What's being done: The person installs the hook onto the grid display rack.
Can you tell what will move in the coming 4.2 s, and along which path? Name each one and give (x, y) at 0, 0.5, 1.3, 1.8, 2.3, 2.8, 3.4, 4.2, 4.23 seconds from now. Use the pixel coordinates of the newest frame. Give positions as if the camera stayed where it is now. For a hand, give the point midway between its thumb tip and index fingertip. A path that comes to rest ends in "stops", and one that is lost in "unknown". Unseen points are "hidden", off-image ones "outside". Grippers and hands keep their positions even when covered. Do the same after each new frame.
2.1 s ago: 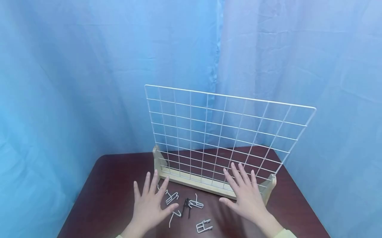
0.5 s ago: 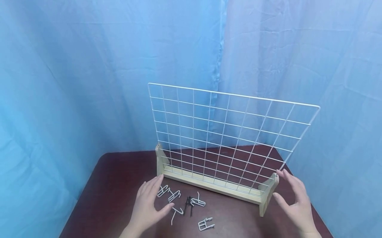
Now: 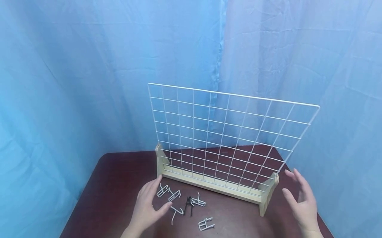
left hand: (169, 187) (172, 190) (180, 195) (179, 199) (170, 196) (172, 198) (175, 204) (175, 212) (175, 212)
right hand: (291, 179) (287, 179) (281, 174) stops

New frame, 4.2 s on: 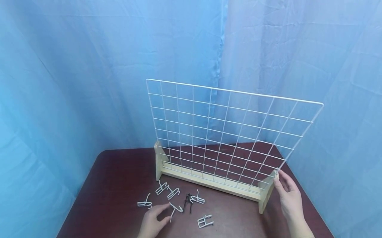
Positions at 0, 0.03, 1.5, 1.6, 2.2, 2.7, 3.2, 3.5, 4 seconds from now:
white wire hook: (176, 209) (176, 209) (176, 209) (176, 209) (176, 211) (176, 209) (175, 209) (174, 208) (171, 196)
left hand: (174, 209) (174, 209) (177, 213) (176, 212) (175, 211) (175, 208) (175, 207) (174, 205) (171, 196)

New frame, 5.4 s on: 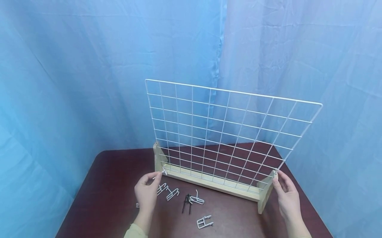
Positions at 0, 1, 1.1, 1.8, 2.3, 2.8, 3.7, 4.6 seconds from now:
white wire hook: (164, 171) (165, 157) (166, 155) (167, 141) (167, 133) (168, 126) stops
left hand: (163, 172) (164, 159) (164, 157) (165, 143) (165, 135) (167, 128) (166, 127) (169, 129)

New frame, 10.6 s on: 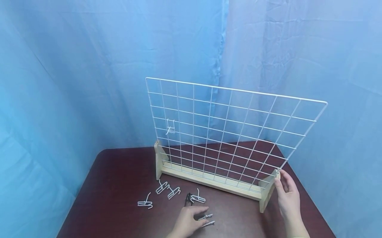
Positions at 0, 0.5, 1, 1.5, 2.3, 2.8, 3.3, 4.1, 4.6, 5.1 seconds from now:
white wire hook: (206, 220) (206, 220) (206, 220) (207, 220) (209, 215) (208, 204) (200, 192) (187, 171) (182, 159) (181, 154)
left hand: (211, 212) (211, 214) (211, 215) (211, 216) (211, 210) (208, 201) (199, 187) (185, 170) (180, 160) (179, 154)

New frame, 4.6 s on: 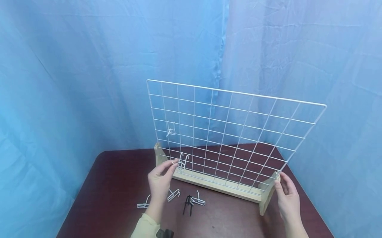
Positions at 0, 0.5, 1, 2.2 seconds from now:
white wire hook: (183, 161) (181, 156) (180, 147) (184, 133)
left hand: (180, 162) (179, 156) (179, 147) (184, 135)

